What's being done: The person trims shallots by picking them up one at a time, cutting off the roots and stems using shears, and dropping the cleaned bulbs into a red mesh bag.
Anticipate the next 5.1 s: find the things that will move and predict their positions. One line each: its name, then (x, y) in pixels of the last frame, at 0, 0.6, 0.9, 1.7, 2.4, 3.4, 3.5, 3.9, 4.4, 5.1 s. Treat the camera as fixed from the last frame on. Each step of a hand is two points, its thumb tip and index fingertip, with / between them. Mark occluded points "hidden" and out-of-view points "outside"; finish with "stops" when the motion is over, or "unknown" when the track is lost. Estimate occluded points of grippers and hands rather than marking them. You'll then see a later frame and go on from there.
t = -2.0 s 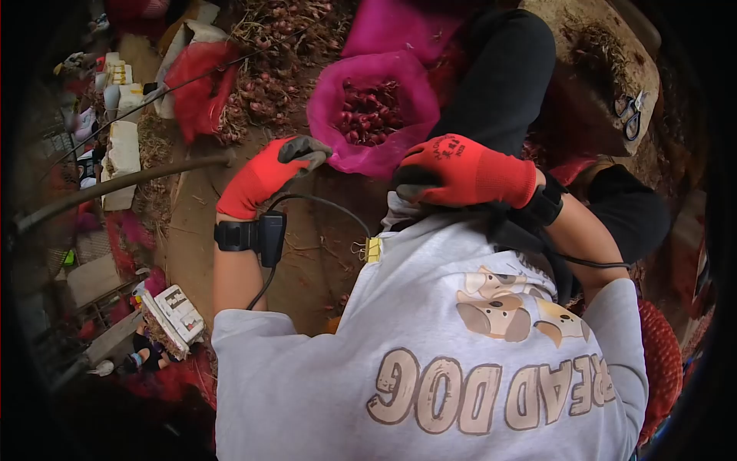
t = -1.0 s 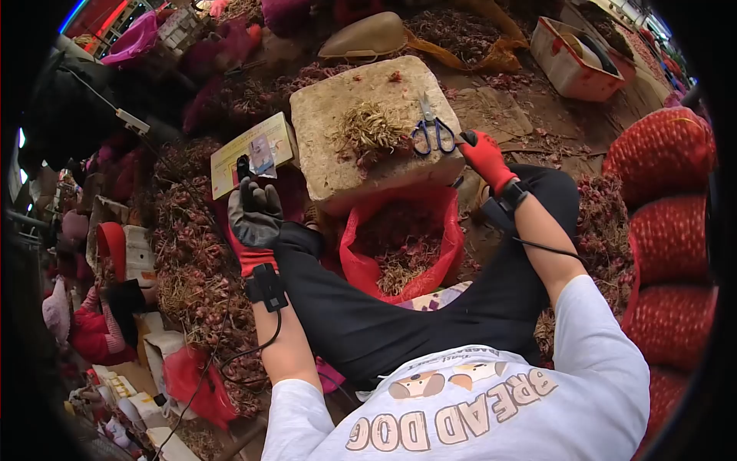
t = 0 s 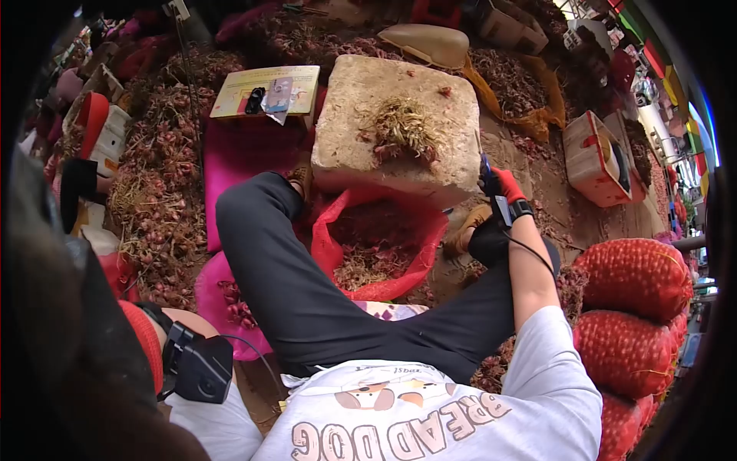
blue-handled scissors: (485, 167) (533, 159) (510, 164) (424, 162) (415, 167) (437, 196) (441, 193) (442, 204) (443, 199) (440, 195)
red shallot: hidden hidden hidden (379, 136) (373, 149) (408, 215) (409, 214) (413, 218) (408, 210) (415, 211)
left hand: (271, 265)/(276, 220) (333, 167)/(329, 158) (317, 126)/(311, 119) (381, 139)/(373, 136) (374, 139)/(378, 149) (392, 211)/(397, 205) (393, 209)/(400, 204) (400, 211)/(403, 206) (403, 216)/(407, 201) (412, 215)/(412, 202)
right hand: (483, 169)/(479, 170) (520, 167)/(510, 164) (513, 160)/(488, 167) (420, 165)/(428, 171) (411, 172)/(406, 179) (420, 211)/(415, 213) (423, 212)/(420, 209) (425, 223)/(425, 215) (427, 213)/(427, 204) (426, 216)/(425, 204)

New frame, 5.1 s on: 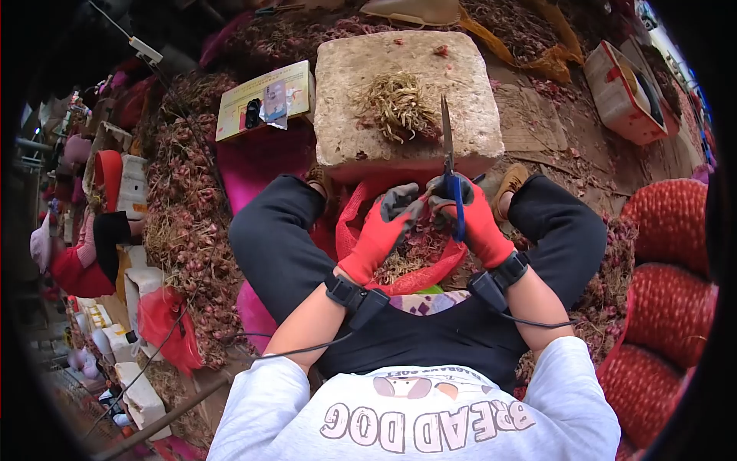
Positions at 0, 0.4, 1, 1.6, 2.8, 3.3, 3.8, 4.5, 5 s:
blue-handled scissors: (450, 176) (451, 179) (436, 199) (431, 184) (438, 216) (440, 218) (438, 217) (418, 235) (480, 201)
red shallot: (423, 201) (424, 203) (421, 209) (416, 204) (390, 185) (390, 188) (380, 186) (336, 216) (287, 235)
left hand: (420, 207)/(420, 191) (414, 205)/(422, 194) (415, 212)/(427, 210) (395, 192)/(415, 197) (382, 196)/(391, 183) (388, 197)/(391, 182) (387, 201)/(375, 168) (344, 223)/(322, 192) (295, 246)/(270, 213)
right hand: (435, 205)/(434, 191) (441, 198)/(439, 187) (425, 210)/(425, 197) (423, 204)/(424, 189) (428, 236)/(447, 216) (437, 231)/(450, 220) (433, 234)/(446, 221) (417, 257)/(431, 232) (473, 213)/(476, 211)

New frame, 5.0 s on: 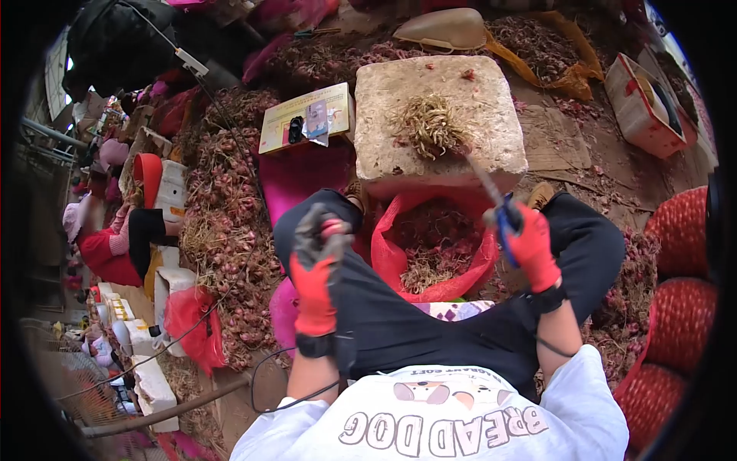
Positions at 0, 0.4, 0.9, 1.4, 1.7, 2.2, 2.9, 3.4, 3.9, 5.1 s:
blue-handled scissors: (501, 205) (599, 176) (563, 132) (506, 129) (475, 121) (448, 133) (466, 169) (476, 184) (476, 191) (477, 191)
red shallot: hidden hidden hidden hidden hidden (415, 149) (410, 160) (455, 214) (451, 215) (446, 199)
left hand: (338, 237)/(318, 208) (268, 308)/(254, 300) (434, 164)/(435, 165) (419, 149)/(408, 141) (433, 163)/(412, 153) (412, 152)/(412, 151) (411, 167)/(413, 169) (449, 228)/(453, 210) (432, 220)/(444, 219) (440, 221)/(441, 211)
right hand: (494, 216)/(498, 215) (599, 165)/(610, 174) (559, 135)/(573, 141) (502, 140)/(516, 144) (472, 132)/(484, 137) (445, 132)/(459, 148) (463, 179)/(485, 174) (466, 202)/(463, 203) (466, 209)/(464, 217) (461, 210)/(461, 205)

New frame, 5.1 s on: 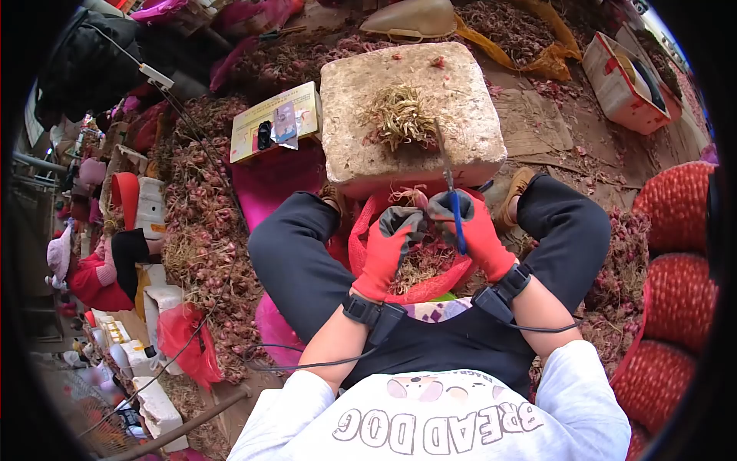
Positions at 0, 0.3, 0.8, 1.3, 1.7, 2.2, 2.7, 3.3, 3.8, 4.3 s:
blue-handled scissors: (451, 190) (466, 167) (526, 157) (527, 154) (514, 174) (476, 239) (452, 222) (501, 180) (495, 187) (458, 207)
red mesh bag: (415, 251) (415, 251) (415, 251) (415, 251) (415, 251) (407, 241) (406, 245) (427, 227) (428, 234) (418, 237)
red shallot: (419, 201) hidden hidden hidden (395, 216) (354, 204) (365, 220) (359, 205) (383, 219) (435, 236)
left hand: (415, 224)/(415, 213) (387, 199)/(389, 196) (422, 206)/(412, 202) (426, 205)/(414, 197) (398, 219)/(390, 213) (354, 212)/(343, 210) (365, 223)/(353, 223) (359, 208)/(348, 209) (387, 225)/(380, 228) (430, 246)/(428, 233)
right hand: (434, 213)/(435, 207) (452, 187)/(447, 178) (509, 165)/(501, 165) (512, 162)/(503, 164) (505, 185)/(507, 178) (480, 244)/(491, 238) (458, 233)/(465, 223) (512, 193)/(515, 176) (497, 200)/(506, 194) (453, 229)/(446, 224)

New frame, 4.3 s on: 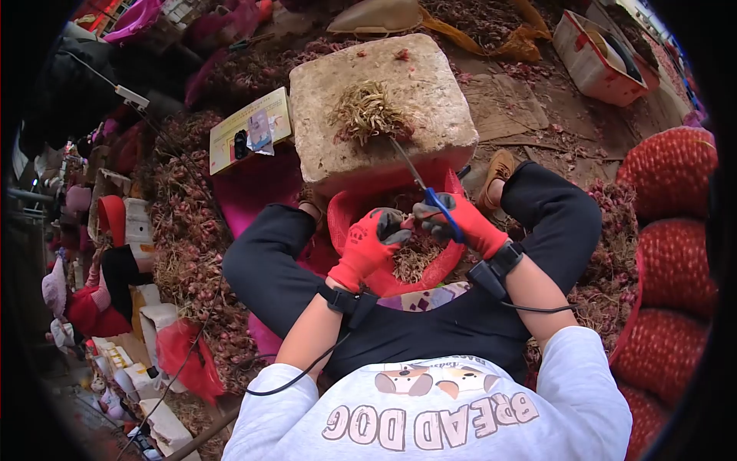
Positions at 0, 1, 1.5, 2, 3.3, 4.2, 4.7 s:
blue-handled scissors: (428, 192) (420, 202) (419, 198) (435, 218) (429, 236) stops
red shallot: (409, 224) (407, 229) (402, 228) (368, 205) (376, 219) stops
left hand: (406, 234)/(402, 221) (394, 225)/(401, 225) (406, 235)/(401, 227) (371, 223)/(367, 206) (359, 221)/(378, 215) (378, 226)/(384, 221) (382, 230)/(379, 216)
right hand: (426, 214)/(419, 210) (418, 228)/(415, 220) (411, 223)/(408, 221) (426, 240)/(438, 227) (429, 254)/(437, 235) stops

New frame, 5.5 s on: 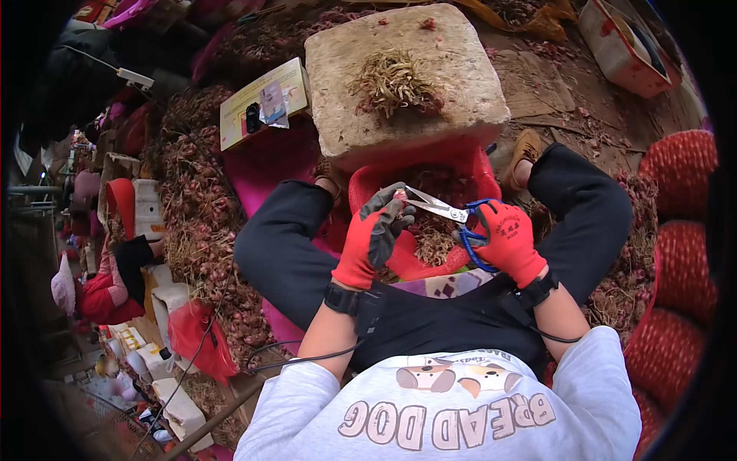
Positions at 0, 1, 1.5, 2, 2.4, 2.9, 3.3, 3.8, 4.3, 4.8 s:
blue-handled scissors: (463, 217) (462, 226) (488, 187) (508, 103) (504, 105) (438, 119) (432, 131) (417, 123) (423, 129) (419, 108)
red shallot: (400, 196) (402, 213) hidden hidden hidden hidden hidden hidden hidden hidden
red shallot: hidden hidden hidden hidden (419, 102) (392, 107) (359, 113) (359, 123) (357, 127) (357, 132)
left hand: (395, 198)/(402, 187) (402, 213)/(406, 206) (250, 310)/(252, 303) (310, 166)/(320, 155) (434, 99)/(414, 104) (383, 95)/(395, 99) (373, 120)/(351, 92) (367, 130)/(350, 105) (367, 131)/(349, 108) (344, 131)/(352, 132)
right hand: (470, 243)/(478, 215) (468, 248)/(478, 227) (479, 202)/(492, 191) (497, 121)/(506, 119) (499, 122)/(507, 116) (440, 127)/(447, 131) (433, 140)/(435, 161) (419, 129)/(423, 144) (421, 133)/(436, 156) (411, 122)/(434, 121)

